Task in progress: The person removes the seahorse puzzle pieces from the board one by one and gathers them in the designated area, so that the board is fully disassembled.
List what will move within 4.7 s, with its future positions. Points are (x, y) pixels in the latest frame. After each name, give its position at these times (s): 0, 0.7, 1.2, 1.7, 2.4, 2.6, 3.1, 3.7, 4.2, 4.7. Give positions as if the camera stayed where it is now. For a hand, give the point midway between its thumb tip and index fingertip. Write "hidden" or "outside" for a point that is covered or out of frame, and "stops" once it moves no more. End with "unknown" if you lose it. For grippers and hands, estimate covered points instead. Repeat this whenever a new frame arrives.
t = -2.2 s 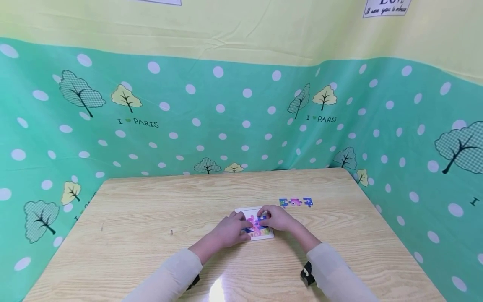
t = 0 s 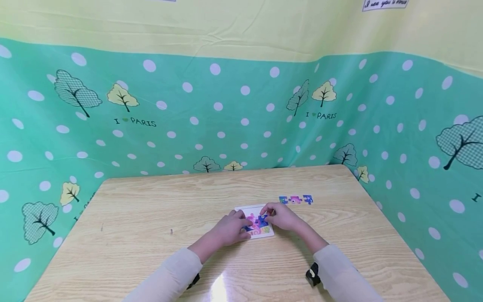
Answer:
blue jigsaw puzzle piece: (262, 219) (262, 218) (263, 217) (265, 216) (272, 216) (274, 215) (278, 214) (285, 214) (291, 214) (297, 213)
right hand: (261, 219) (261, 218) (262, 216) (264, 214) (270, 213) (272, 212) (277, 212) (283, 211) (289, 210) (297, 209)

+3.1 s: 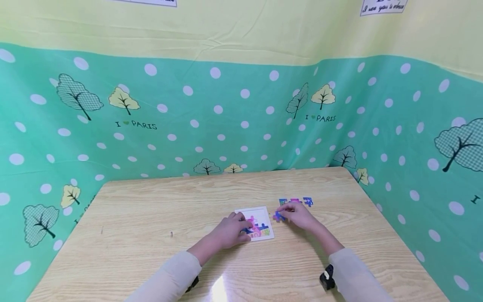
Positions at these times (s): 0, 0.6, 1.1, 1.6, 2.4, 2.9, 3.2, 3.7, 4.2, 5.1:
blue jigsaw puzzle piece: (278, 216) (285, 216) (291, 216) (297, 215) (305, 214) (309, 213) stops
right hand: (277, 214) (283, 213) (289, 212) (297, 211) (305, 210) (310, 211) stops

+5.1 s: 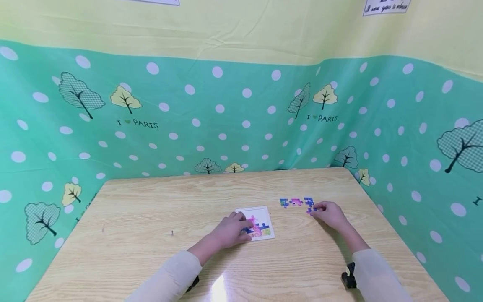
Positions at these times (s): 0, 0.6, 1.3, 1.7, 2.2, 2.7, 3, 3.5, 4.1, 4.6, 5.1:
right hand: (312, 212) (312, 211) (311, 210) (308, 208) (290, 208) (270, 215) (264, 218) (255, 220) (250, 222) stops

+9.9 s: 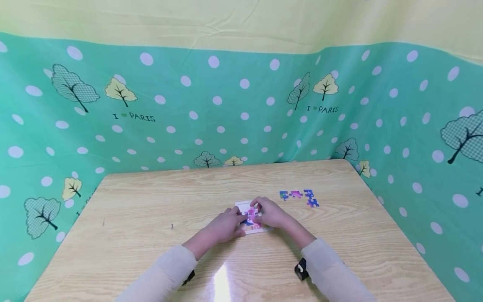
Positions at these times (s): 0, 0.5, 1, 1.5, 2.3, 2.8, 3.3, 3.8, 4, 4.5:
right hand: (250, 215) (250, 215) (251, 217) (251, 221) (252, 224) (251, 222) (251, 223) (251, 223) (252, 222) (251, 217)

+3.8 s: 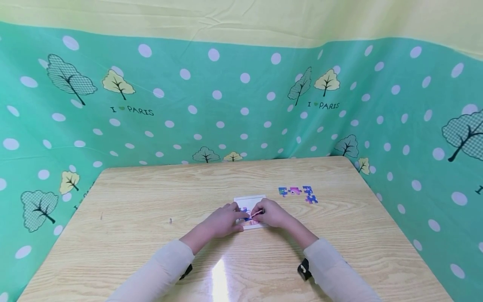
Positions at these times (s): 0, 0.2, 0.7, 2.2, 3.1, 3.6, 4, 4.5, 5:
pink jigsaw puzzle piece: (257, 212) (257, 210) (258, 207) (264, 200) (268, 201) (274, 201) (280, 201) (287, 202) (291, 203)
right hand: (250, 219) (251, 218) (250, 213) (260, 200) (263, 199) (270, 199) (275, 200) (282, 201) (288, 201)

